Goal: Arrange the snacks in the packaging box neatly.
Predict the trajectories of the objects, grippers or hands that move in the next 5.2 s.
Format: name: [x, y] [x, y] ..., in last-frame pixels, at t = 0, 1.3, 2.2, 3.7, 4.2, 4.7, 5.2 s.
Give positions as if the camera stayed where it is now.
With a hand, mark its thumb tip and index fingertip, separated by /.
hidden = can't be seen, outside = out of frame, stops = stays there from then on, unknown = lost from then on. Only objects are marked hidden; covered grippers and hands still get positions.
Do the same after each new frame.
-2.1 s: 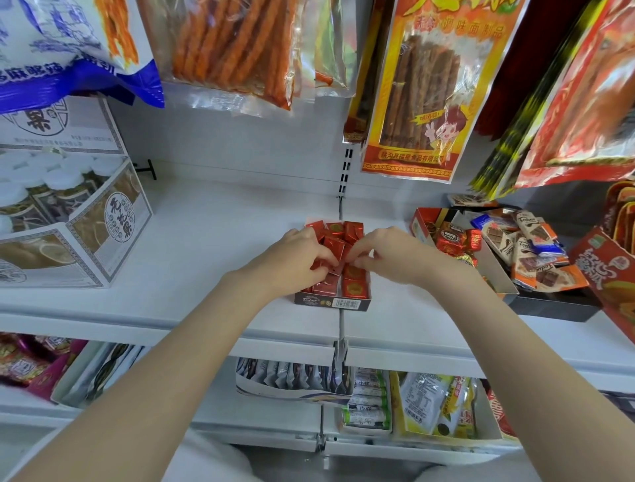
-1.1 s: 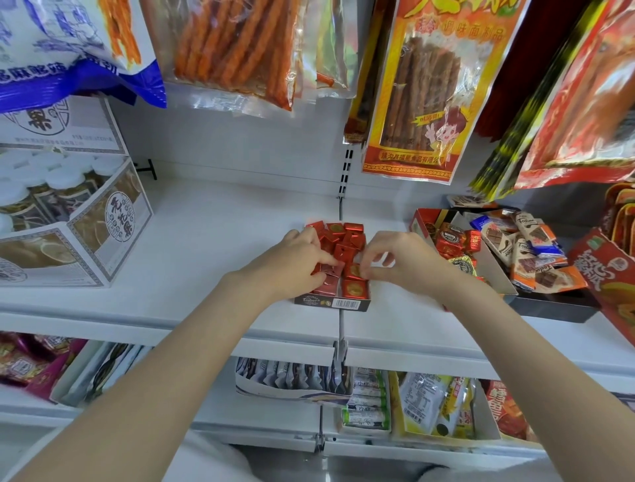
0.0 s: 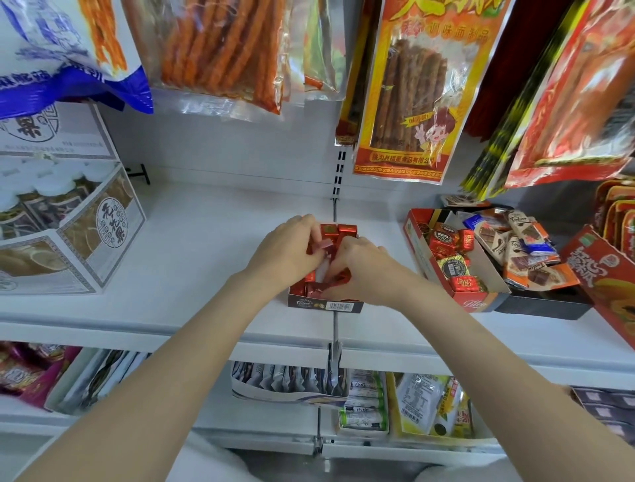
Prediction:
pink square chocolate with gold emblem: hidden [364, 250] [350, 286] [337, 291] stops
pink square chocolate: [322, 245] [331, 269] hidden hidden hidden hidden hidden
red square chocolate: hidden hidden hidden [342, 257] [342, 257] [336, 256] [363, 243]
left hand: [326, 245]/[320, 241] [334, 283]/[322, 270] [339, 292]/[336, 284] [317, 295]/[324, 291] [318, 292]/[316, 284] [312, 255]/[321, 243] [337, 252]/[346, 241]
right hand: [317, 289]/[325, 287] [356, 253]/[361, 237] [347, 294]/[350, 279] [363, 264]/[347, 266] [350, 250]/[343, 243] [332, 250]/[321, 237] [368, 238]/[366, 235]

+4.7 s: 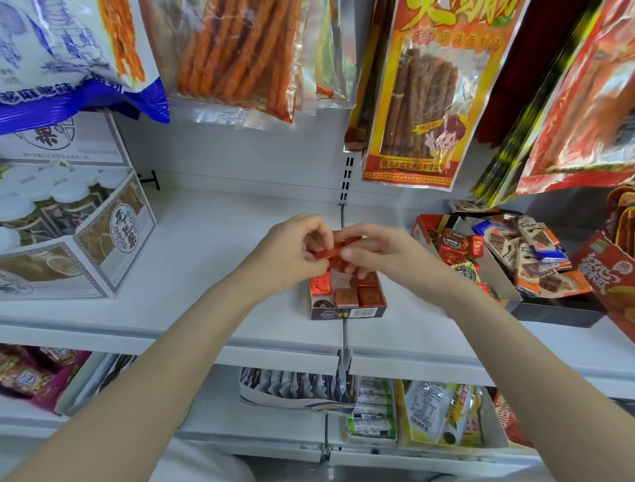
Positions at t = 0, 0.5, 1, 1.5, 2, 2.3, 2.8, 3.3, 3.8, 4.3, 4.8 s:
red square chocolate: [345, 262] [372, 249] [374, 251] [389, 250] [393, 252] [385, 252] [378, 256] [360, 262] stops
red square chocolate: hidden hidden hidden hidden hidden hidden hidden hidden [354, 244] [355, 244] [376, 233]
left hand: [322, 262]/[331, 250] [346, 258]/[355, 247] [357, 254]/[359, 254] [363, 247]/[358, 245] [355, 270]/[372, 253] [342, 257]/[358, 246] [344, 255]/[362, 236] [336, 259]/[351, 270] [332, 250]/[349, 256] [325, 253]/[339, 247] [345, 240]/[360, 229]
right hand: [342, 256]/[331, 243] [378, 244]/[375, 242] [376, 247]/[378, 245] [393, 245]/[394, 242] [397, 247]/[397, 244] [390, 252]/[390, 246] [380, 259]/[381, 249] [366, 260]/[359, 259] [363, 236]/[356, 229] [355, 246]/[347, 236] [384, 227]/[375, 213]

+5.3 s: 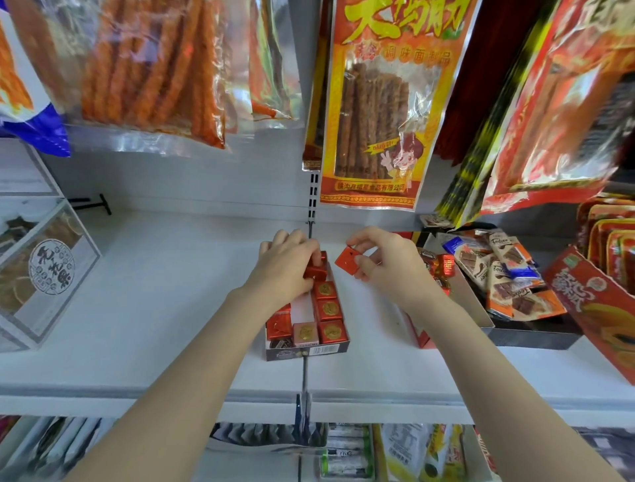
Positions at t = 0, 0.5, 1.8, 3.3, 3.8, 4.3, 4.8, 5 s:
red square chocolate: [349, 260] [351, 261] [321, 272] [318, 273] [318, 273] [318, 273] [318, 273] hidden
left hand: [315, 273]/[320, 258] [315, 275]/[324, 262] [303, 266]/[312, 235] [309, 283]/[315, 254] [297, 280]/[305, 273] [303, 283]/[320, 260] [293, 270]/[307, 248] [301, 281]/[315, 276]
right hand: [355, 253]/[345, 238] [357, 254]/[347, 239] [337, 266]/[316, 263] [325, 242]/[319, 239] [320, 244]/[315, 245] [326, 263]/[312, 251] [326, 259]/[312, 256] [326, 270]/[315, 268]

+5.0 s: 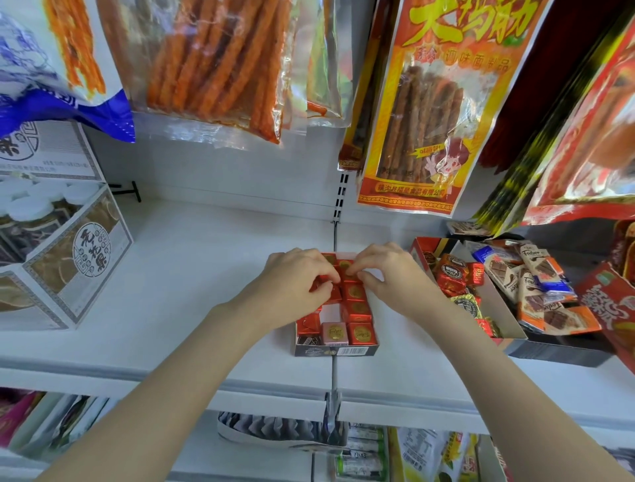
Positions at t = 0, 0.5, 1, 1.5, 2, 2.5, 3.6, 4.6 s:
left hand: [333, 279]/[346, 275] [355, 317]/[356, 314] [356, 323]/[351, 326] [358, 326]/[357, 316] [358, 308]/[352, 305] [359, 313]/[358, 312] [347, 332]/[353, 328] [346, 333]/[354, 327]
right hand: [356, 270]/[344, 268] [355, 315]/[354, 307] [353, 314]/[354, 308] [350, 293]/[345, 277] [354, 265]/[347, 250] [352, 271]/[342, 261] [354, 314]/[337, 306] [357, 316]/[349, 310]

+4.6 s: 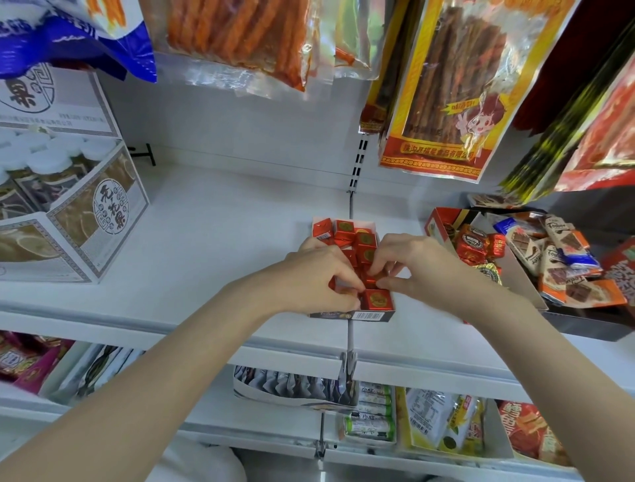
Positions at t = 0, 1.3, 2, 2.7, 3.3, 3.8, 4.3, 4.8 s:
red square chocolate: [365, 238] [353, 230] [365, 230] [365, 230] hidden hidden hidden hidden
red square chocolate: hidden [332, 270] [332, 270] [332, 270] [327, 263] [318, 249] stops
left hand: [363, 296]/[371, 292] [328, 247]/[337, 235] [337, 228]/[349, 215] [351, 236]/[362, 219] [337, 269]/[333, 253] [326, 252]/[324, 231] stops
right hand: [374, 281]/[366, 276] [348, 234]/[337, 216] [382, 210]/[373, 207] [372, 243]/[363, 220] [343, 258]/[339, 242] [350, 255]/[354, 244] [341, 241]/[342, 237] [340, 242]/[334, 222]

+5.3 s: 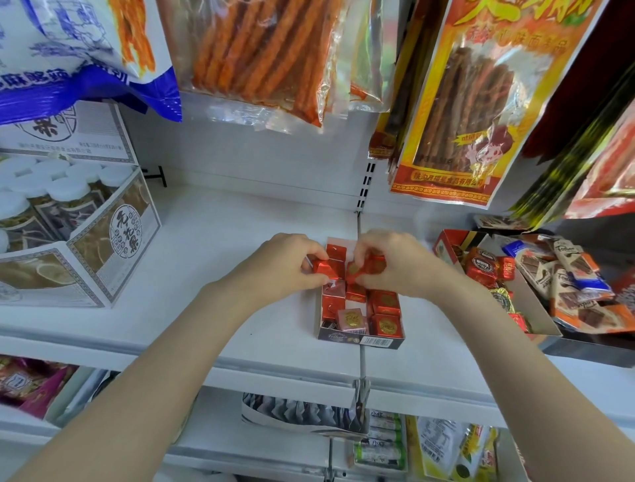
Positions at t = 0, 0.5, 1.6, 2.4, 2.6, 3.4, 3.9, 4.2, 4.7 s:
red square chocolate: [356, 288] [357, 260] [354, 252] hidden hidden hidden hidden hidden hidden
red square chocolate: [336, 251] [336, 251] [336, 249] [335, 246] [338, 235] [355, 276] [355, 273] stops
right hand: [352, 277]/[357, 266] [351, 267]/[356, 251] [344, 253]/[333, 240] [341, 244]/[342, 236] [347, 237]/[349, 231] [346, 276]/[349, 264] [336, 267]/[336, 254] [359, 253]/[363, 242] [347, 279]/[337, 249]

